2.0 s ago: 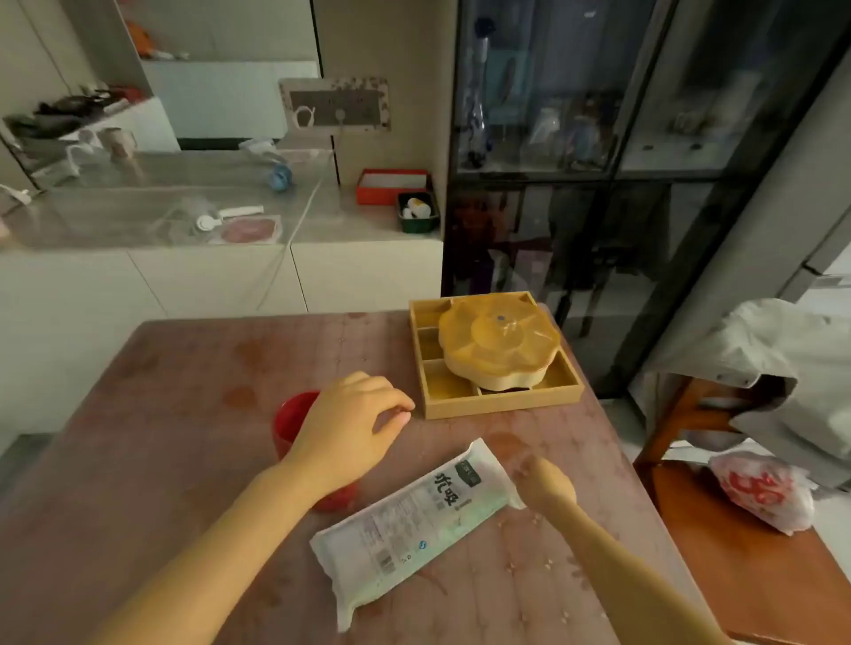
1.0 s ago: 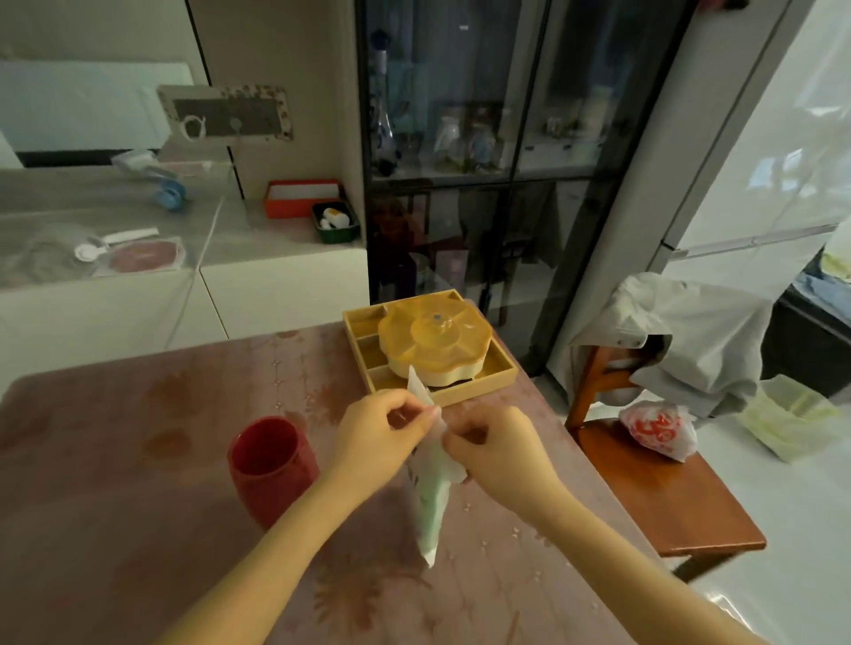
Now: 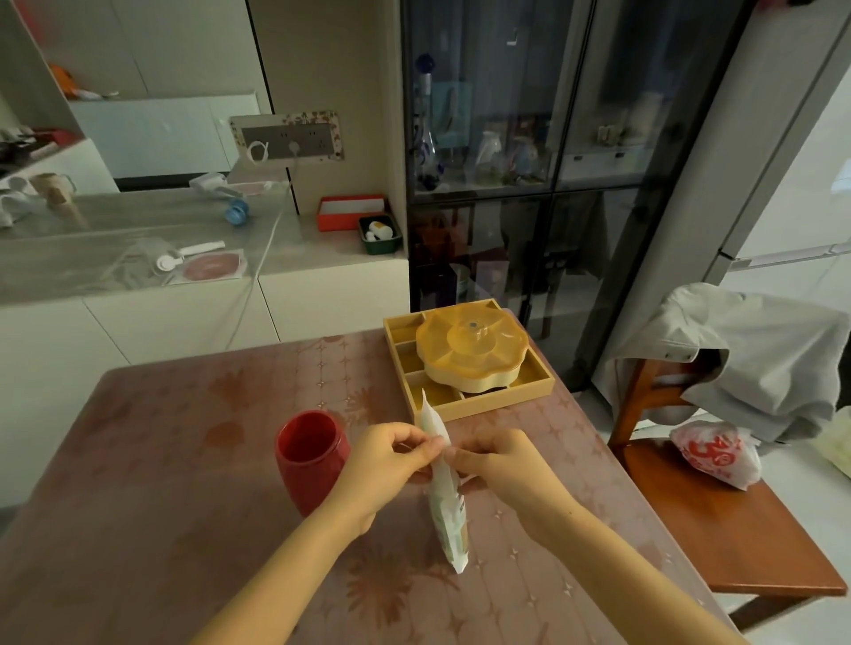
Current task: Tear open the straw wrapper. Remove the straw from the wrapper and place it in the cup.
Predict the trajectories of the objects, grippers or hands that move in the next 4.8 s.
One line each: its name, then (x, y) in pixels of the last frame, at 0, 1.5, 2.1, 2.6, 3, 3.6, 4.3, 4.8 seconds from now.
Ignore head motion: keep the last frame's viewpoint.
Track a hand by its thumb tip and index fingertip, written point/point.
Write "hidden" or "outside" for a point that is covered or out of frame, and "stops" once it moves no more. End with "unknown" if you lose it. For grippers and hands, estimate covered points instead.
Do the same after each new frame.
white plastic straw bag: (445, 489) (460, 499) (371, 490) (118, 490) (214, 461) (272, 364) (166, 169) (148, 399)
red cup: (314, 460) (314, 460) (314, 460) (310, 475) (371, 509) (379, 506) stops
small bunch of green and orange straws: hidden hidden hidden hidden hidden hidden (349, 354) (345, 313)
left hand: (443, 440)/(447, 447) (505, 530)/(444, 398) (423, 428)/(384, 373) (201, 465)/(128, 380) (279, 482)/(223, 390) (300, 394)/(307, 308) (263, 278)/(356, 274) (288, 379)/(306, 303)
right hand: (441, 445)/(439, 460) (481, 434)/(479, 435) (463, 363)/(451, 382) (310, 454)/(316, 435) (375, 482)/(379, 468) (412, 363)/(390, 386) (369, 313)/(319, 338) (390, 296)/(365, 310)

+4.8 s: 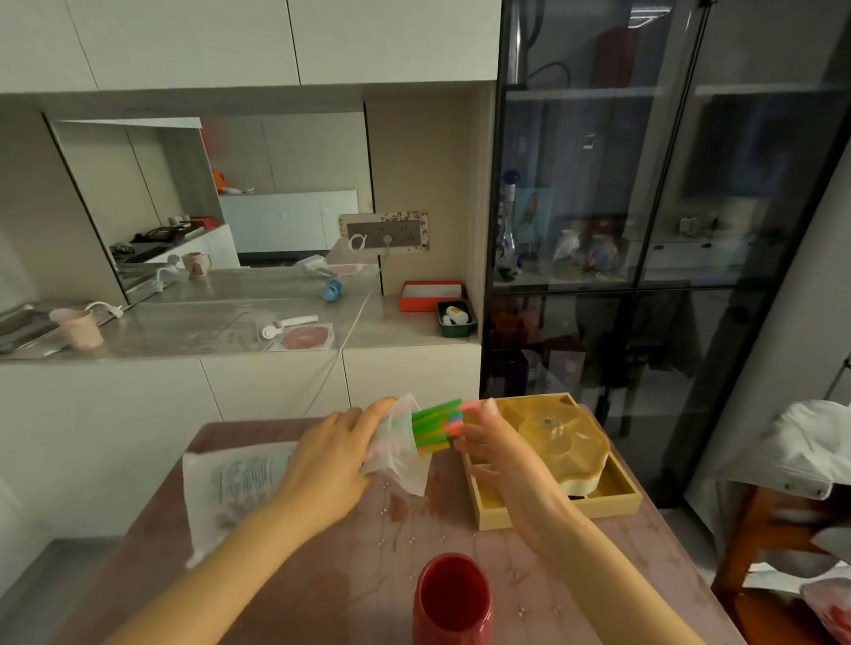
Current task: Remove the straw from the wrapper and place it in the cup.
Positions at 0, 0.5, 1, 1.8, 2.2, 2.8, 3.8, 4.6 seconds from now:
white plastic straw bag: (266, 481) (273, 534) (285, 549) (236, 594) (241, 567) (283, 487) (238, 567) (223, 568)
small bunch of green and orange straws: (439, 419) (450, 421) (477, 431) (451, 528) (430, 583) stops
bunch of orange, blue, pink and green straws: hidden hidden hidden hidden (406, 482) (455, 418) (558, 448) (484, 484)
left hand: (369, 465)/(395, 394) (407, 502)/(397, 414) (418, 521)/(410, 437) (359, 540)/(344, 467) (372, 533)/(358, 456) (399, 476)/(404, 393) (358, 544)/(360, 463) (343, 523)/(341, 454)
right hand: (478, 402)/(449, 408) (478, 382)/(443, 386) (492, 386)/(460, 411) (444, 473)/(451, 510) (434, 518)/(438, 491) (449, 400)/(431, 385) (644, 373)/(624, 417) (452, 412)/(471, 457)

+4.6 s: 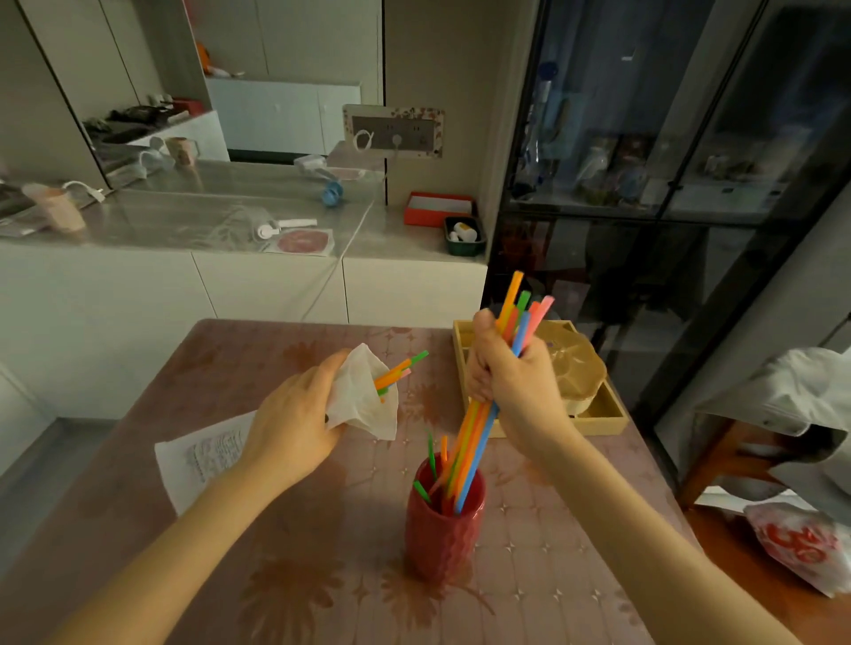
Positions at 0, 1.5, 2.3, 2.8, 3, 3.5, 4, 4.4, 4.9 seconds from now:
white plastic straw bag: (229, 446) (239, 432) (284, 275) (286, 274) (286, 340) (280, 425) (293, 448) (275, 454) (261, 466)
bunch of orange, blue, pink and green straws: (492, 392) (456, 480) stops
bunch of orange, pink and green straws: hidden hidden hidden (483, 369) (481, 347) (494, 354) (511, 325) (504, 259) (572, 296)
left hand: (348, 416)/(349, 351) (364, 413)/(356, 340) (358, 343)/(447, 302) (365, 336)/(437, 301) (358, 371)/(417, 312) (391, 429)/(402, 355) (423, 427)/(404, 366) (410, 411)/(381, 346) (394, 420)/(366, 360)
right hand: (475, 312)/(491, 359) (425, 451)/(438, 395) (474, 337)/(433, 340) (504, 328)/(465, 327) (508, 321)/(447, 333) (536, 290)/(498, 314) (530, 267)/(492, 294) (540, 164)/(506, 206) (685, 198)/(652, 234)

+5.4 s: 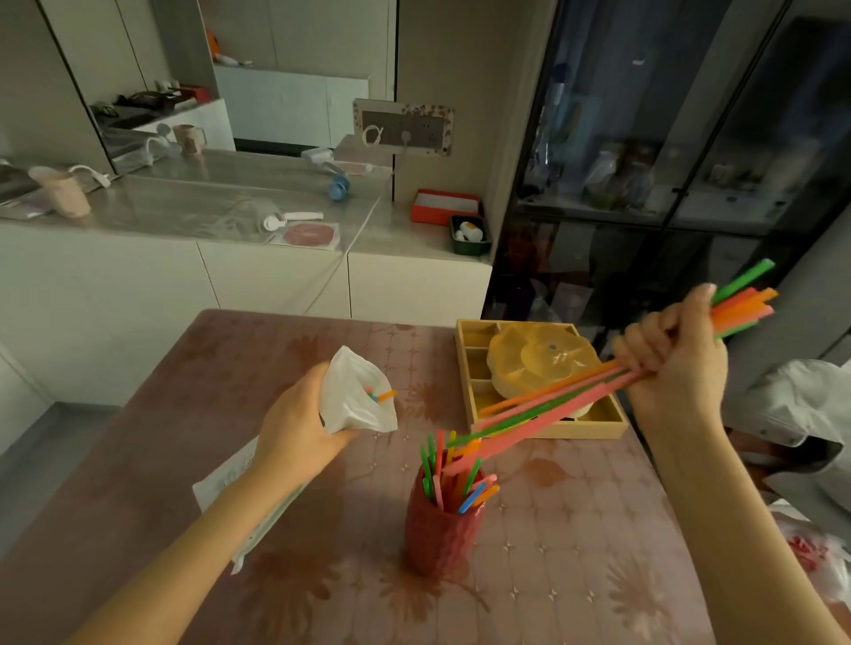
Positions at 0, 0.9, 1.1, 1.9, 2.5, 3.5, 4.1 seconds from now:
white plastic straw bag: (242, 468) (259, 466) (260, 463) (255, 452) (303, 220) (261, 370) (240, 435)
bunch of orange, pink and green straws: (612, 375) (493, 376) (461, 408) (457, 473) stops
bunch of purple, yellow, pink and green straws: hidden hidden hidden hidden hidden (479, 358) (570, 354)
left hand: (372, 424)/(345, 364) (386, 421)/(366, 364) (388, 419)/(364, 356) (385, 410)/(355, 344) (380, 310)/(463, 280) (354, 366)/(395, 331) (366, 420)/(371, 366)
right hand: (699, 279)/(669, 327) (469, 312)/(482, 363) (429, 378)/(434, 417) (455, 397)/(435, 369) (481, 344)/(424, 346) (461, 333)/(412, 340) (677, 289)/(659, 321)

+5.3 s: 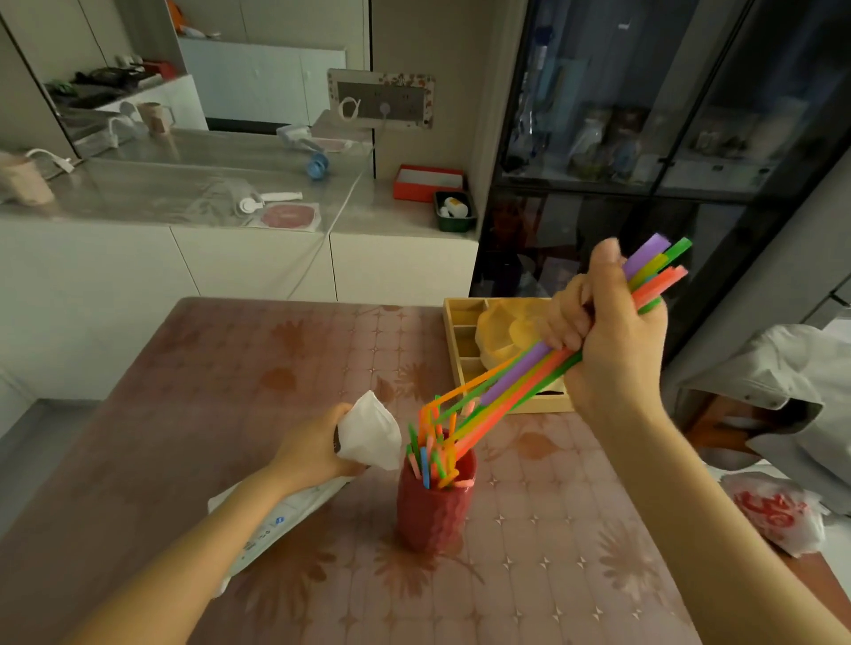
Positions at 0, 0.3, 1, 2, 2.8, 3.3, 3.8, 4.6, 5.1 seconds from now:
white plastic straw bag: (293, 505) (301, 481) (312, 477) (307, 471) (306, 435) (318, 403) (321, 407) (303, 440) (342, 375)
bunch of purple, yellow, pink and green straws: (558, 348) (578, 402) (490, 328) (461, 402) (443, 444) stops
orange bendy straw: (468, 386) (486, 413) hidden hidden (421, 390) (424, 408) (459, 347) hidden hidden
small bunch of green, pink and yellow straws: hidden hidden hidden hidden hidden (366, 350) (372, 355) (377, 368) (384, 360)
left hand: (374, 469)/(364, 412) (358, 441)/(342, 385) (375, 436)/(360, 372) (374, 430)/(358, 364) (358, 402)/(341, 341) (359, 376)/(343, 325) (365, 380)/(349, 329) (369, 402)/(350, 333) (376, 392)/(361, 318)
right hand: (593, 243)/(589, 308) (609, 311)/(596, 375) (477, 237)/(471, 284) (424, 390)/(433, 377) (491, 350)/(453, 354) (436, 424)/(439, 426) (454, 355)/(459, 363) (462, 406)/(459, 348) (472, 329)/(452, 312)

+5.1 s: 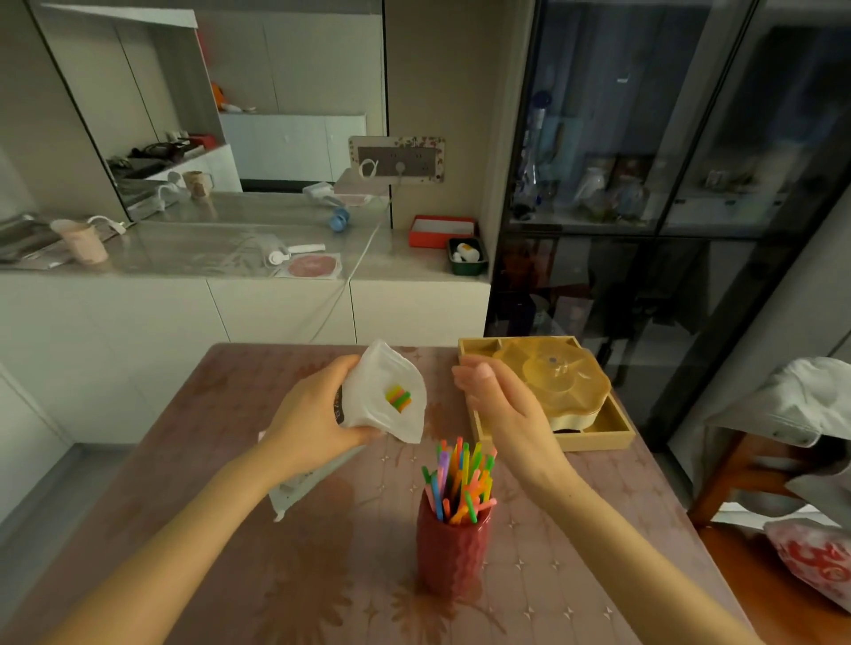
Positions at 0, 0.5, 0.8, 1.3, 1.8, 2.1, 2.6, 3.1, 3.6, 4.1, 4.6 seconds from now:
white plastic straw bag: (359, 412) (386, 364) (305, 342) (339, 202) (387, 357) (394, 382) (344, 418) (326, 429) (334, 422) (338, 407) (352, 382)
small bunch of green, pink and yellow straws: (398, 398) (420, 364) (435, 376) (459, 394) (486, 351) (505, 341) (579, 371) (515, 384) (459, 443) (456, 470) hidden
left hand: (390, 428)/(376, 360) (415, 391)/(378, 306) (353, 369)/(421, 299) (408, 288)/(477, 312) (332, 363)/(411, 310) (382, 387)/(430, 329) (345, 439)/(358, 363) (335, 445)/(340, 373) (345, 441)/(345, 369) (353, 432)/(348, 355) (372, 419)/(341, 329)
right hand: (476, 367)/(458, 352) (449, 344)/(423, 353) (467, 351)/(448, 350) (467, 344)/(430, 353) (526, 330)/(483, 327) (459, 342)/(455, 321) (655, 304)/(639, 335) (499, 315)/(515, 374) (431, 412)/(442, 364) (437, 427)/(431, 386) (379, 411)/(392, 419)

